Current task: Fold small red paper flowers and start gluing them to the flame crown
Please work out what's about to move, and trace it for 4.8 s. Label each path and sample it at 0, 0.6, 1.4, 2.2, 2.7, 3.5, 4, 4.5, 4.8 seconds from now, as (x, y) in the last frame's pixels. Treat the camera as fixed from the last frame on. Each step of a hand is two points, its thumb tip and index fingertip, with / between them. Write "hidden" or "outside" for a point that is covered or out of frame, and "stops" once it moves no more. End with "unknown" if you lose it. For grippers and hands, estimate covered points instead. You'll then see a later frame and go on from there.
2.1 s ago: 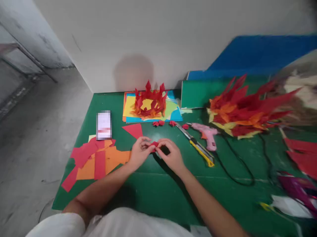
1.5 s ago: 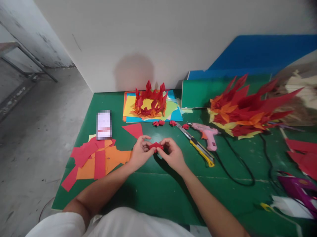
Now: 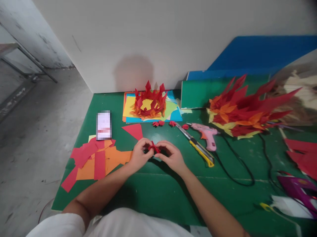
right hand: (155, 155)/(155, 148) (157, 152)/(154, 146) (157, 154)/(155, 148) (160, 149)/(156, 147) (158, 149)/(159, 149) (157, 148)/(158, 145) (154, 150)/(157, 153) (158, 147)/(160, 149) (156, 146)/(157, 147)

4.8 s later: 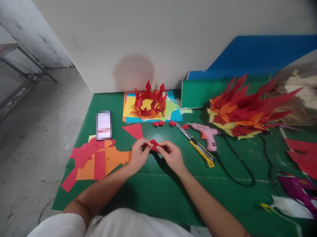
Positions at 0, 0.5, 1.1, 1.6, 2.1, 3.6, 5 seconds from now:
left hand: (152, 144)/(151, 147) (153, 143)/(154, 142) (152, 143)/(154, 143) (158, 148)/(157, 144) (156, 148)/(156, 145) (156, 148)/(157, 144) (154, 145)/(148, 140)

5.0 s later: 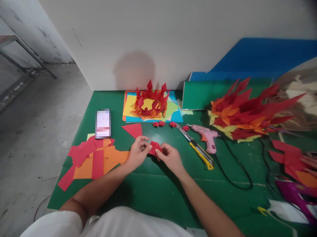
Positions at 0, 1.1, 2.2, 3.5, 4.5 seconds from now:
left hand: (154, 145)/(147, 141) (156, 148)/(152, 143) (156, 148)/(154, 145) (155, 148)/(148, 139) (156, 152)/(151, 143)
right hand: (154, 149)/(160, 153) (160, 146)/(161, 145) (158, 150)/(156, 151) (156, 149)/(157, 149) (158, 148)/(158, 151)

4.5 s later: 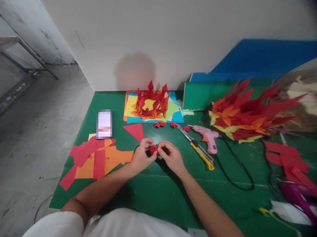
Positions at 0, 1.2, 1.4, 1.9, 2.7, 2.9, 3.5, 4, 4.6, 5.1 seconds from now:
small folded red paper flower: (154, 150) (154, 147) (154, 146) (155, 146) (156, 150) (161, 147) (153, 145) (154, 146) stops
left hand: (157, 152)/(152, 143) (157, 147)/(147, 140) (157, 146)/(148, 139) (154, 144)/(147, 140) (157, 147)/(147, 141) (158, 148)/(149, 139) (156, 142)/(156, 146) (157, 145)/(156, 147) (157, 148)/(158, 149) (158, 149)/(159, 149)
right hand: (159, 148)/(159, 152) (160, 150)/(155, 148) (160, 150)/(154, 148) (161, 147)/(162, 141) (158, 149)/(159, 150) (163, 147)/(164, 149) (160, 152)/(154, 149) (158, 148)/(158, 149) (159, 148)/(161, 151) (159, 148)/(161, 151)

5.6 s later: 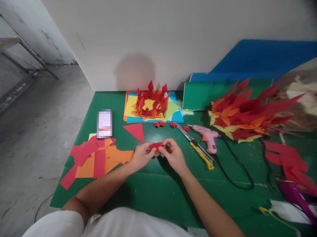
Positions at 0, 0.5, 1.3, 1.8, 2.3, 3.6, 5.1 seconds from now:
left hand: (158, 148)/(158, 147) (160, 149)/(155, 147) (156, 147)/(153, 145) (157, 147)/(155, 146) (156, 147)/(154, 145) (157, 148)/(158, 147) (158, 151)/(150, 144)
right hand: (160, 147)/(164, 146) (161, 147)/(164, 140) (159, 148)/(160, 146) (160, 148)/(158, 148) (160, 150)/(157, 149) (160, 146)/(160, 147) (158, 149)/(158, 151)

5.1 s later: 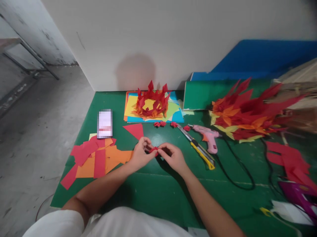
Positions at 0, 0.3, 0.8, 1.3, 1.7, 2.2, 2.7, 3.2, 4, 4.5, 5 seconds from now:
small folded red paper flower: (155, 151) (155, 152) (155, 152) (155, 150) (156, 150) (159, 151) (159, 154) (160, 156) (160, 159) (162, 158) (160, 153)
left hand: (158, 151)/(150, 144) (159, 153)/(152, 146) (160, 151)/(154, 147) (159, 149)/(152, 145) (159, 151)/(156, 145) (157, 148)/(153, 146) (159, 152)/(159, 150) (158, 154)/(159, 154) (158, 157)/(159, 156) (158, 156)/(157, 156) (161, 154)/(158, 150)
right hand: (158, 149)/(159, 151) (159, 148)/(159, 152) (160, 150)/(157, 149) (161, 150)/(156, 150) (162, 150)/(157, 149) (164, 145)/(161, 144) (161, 150)/(160, 149) (161, 153)/(159, 152) (162, 156)/(159, 155) (163, 154)/(163, 156) (163, 152)/(164, 154)

